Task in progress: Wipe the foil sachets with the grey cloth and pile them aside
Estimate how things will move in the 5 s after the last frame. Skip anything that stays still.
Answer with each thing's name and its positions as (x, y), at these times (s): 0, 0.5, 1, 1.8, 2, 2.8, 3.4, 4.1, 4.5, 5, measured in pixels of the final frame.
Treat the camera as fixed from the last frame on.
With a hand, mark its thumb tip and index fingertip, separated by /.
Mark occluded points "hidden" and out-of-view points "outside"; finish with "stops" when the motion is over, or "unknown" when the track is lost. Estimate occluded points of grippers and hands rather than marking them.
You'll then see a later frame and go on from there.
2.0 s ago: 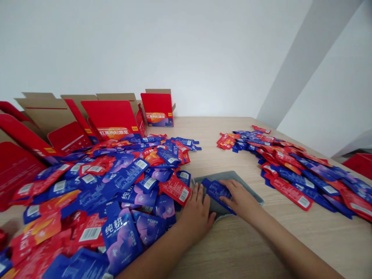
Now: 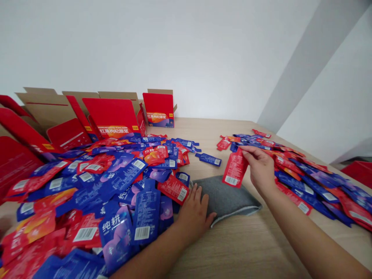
blue foil sachet: (209, 160) (209, 160) (209, 160) (209, 160) (209, 160) (209, 160) (209, 160) (209, 160) (209, 160) (198, 148)
red foil sachet: (235, 169) (219, 209) (234, 196) (220, 190) (227, 189) (215, 180) (213, 189) (215, 178) (88, 253) (88, 253)
right hand: (242, 152)/(238, 148) (214, 195)/(210, 185) (226, 182)/(231, 169) (217, 189)/(218, 176) (228, 186)/(228, 171) (220, 190)/(211, 182) (216, 199)/(207, 189) (213, 180)/(210, 169) (202, 154)/(202, 145) (202, 146)/(199, 146)

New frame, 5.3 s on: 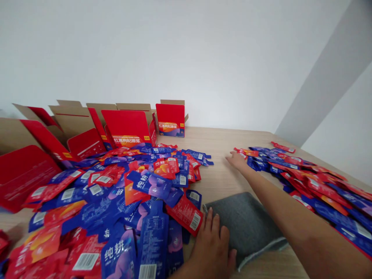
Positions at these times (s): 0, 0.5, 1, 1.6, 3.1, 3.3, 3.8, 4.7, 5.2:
red foil sachet: (239, 153) (232, 161) (244, 178) (224, 216) (224, 220) (224, 220) (224, 220) (233, 205) (239, 210)
left hand: (235, 254)/(224, 232) (232, 242)/(225, 227) (222, 233)/(220, 217) (215, 232)/(217, 213) (216, 235)/(220, 212) (217, 237)/(219, 215) (211, 236)/(218, 210) (234, 253)/(219, 217) (236, 253)/(220, 217)
right hand: (225, 156)/(228, 152) (228, 168)/(228, 163) (253, 188)/(247, 177) (230, 232)/(218, 214) (240, 228)/(224, 209) (238, 229)/(221, 214) (235, 230)/(221, 222) (235, 219)/(226, 203) (248, 225)/(233, 208)

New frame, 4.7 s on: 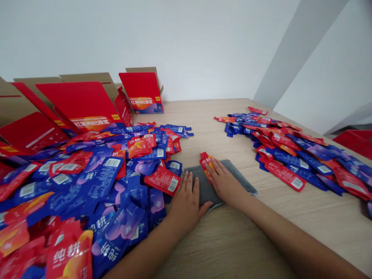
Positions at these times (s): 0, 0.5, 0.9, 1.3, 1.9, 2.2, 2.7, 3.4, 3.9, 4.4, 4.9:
red foil sachet: (210, 167) (212, 169) (206, 178) (219, 166) (173, 140) (128, 163) stops
red foil sachet: hidden hidden hidden hidden hidden hidden hidden hidden (204, 149) (188, 149) (210, 147)
left hand: (210, 202)/(198, 179) (211, 202)/(198, 179) (211, 203)/(198, 180) (212, 202)/(199, 181) (210, 201)/(200, 181) (210, 201)/(204, 181) (203, 198)/(206, 183) (204, 198)/(207, 184) (203, 199)/(207, 187) (205, 199)/(206, 187) (205, 196)/(201, 180)
right hand: (211, 178)/(204, 167) (219, 180)/(206, 169) (210, 187)/(200, 179) (222, 171)/(223, 154) (182, 138)/(178, 128) (197, 142)/(193, 137) (264, 155)/(271, 146) (258, 150)/(260, 145) (243, 150)/(236, 146) (200, 155)/(191, 143) (212, 149)/(211, 148)

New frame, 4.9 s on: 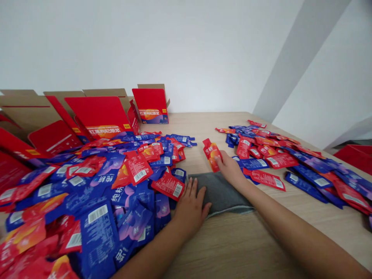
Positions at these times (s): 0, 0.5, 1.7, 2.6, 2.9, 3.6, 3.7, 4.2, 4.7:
red foil sachet: (213, 156) (212, 179) (220, 183) (213, 174) (218, 176) (211, 176) (213, 176) (146, 156) (146, 156)
right hand: (215, 158)/(213, 157) (213, 191)/(207, 179) (224, 186)/(215, 173) (221, 186)/(210, 179) (228, 194)/(217, 198) (217, 186)/(209, 176) (219, 184)/(213, 169) (193, 156)/(188, 144) (237, 167)/(239, 160)

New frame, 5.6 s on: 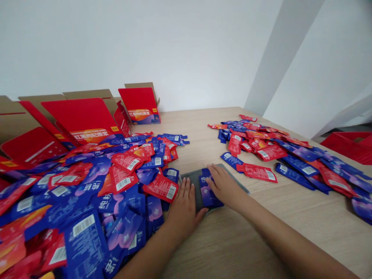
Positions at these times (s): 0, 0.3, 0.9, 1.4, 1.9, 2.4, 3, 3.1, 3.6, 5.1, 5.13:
blue foil sachet: (210, 188) (198, 179) (209, 173) (203, 182) (212, 180) (199, 174) (198, 173) (195, 180) (193, 171) hidden hidden
right hand: (206, 179)/(204, 167) (199, 189)/(192, 178) (213, 178)/(202, 166) (205, 184)/(198, 175) (214, 173)/(207, 162) (207, 185)/(197, 176) (215, 190)/(207, 199) (213, 189)/(203, 196) (203, 184)/(194, 180) (239, 160)/(232, 159) (240, 160)/(232, 159)

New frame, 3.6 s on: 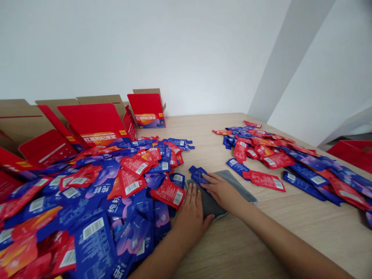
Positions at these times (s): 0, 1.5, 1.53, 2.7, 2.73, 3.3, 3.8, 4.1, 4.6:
blue foil sachet: (238, 167) (241, 167) (241, 168) (218, 180) (218, 180) (207, 190) (221, 181) (215, 190) (210, 177)
right hand: (209, 190)/(200, 186) (246, 167)/(238, 165) (247, 167)/(238, 165) (222, 185)/(212, 179) (224, 184)/(213, 180) (211, 191)/(203, 182) (223, 181)/(220, 166) (218, 189)/(213, 181) (213, 190)/(208, 180)

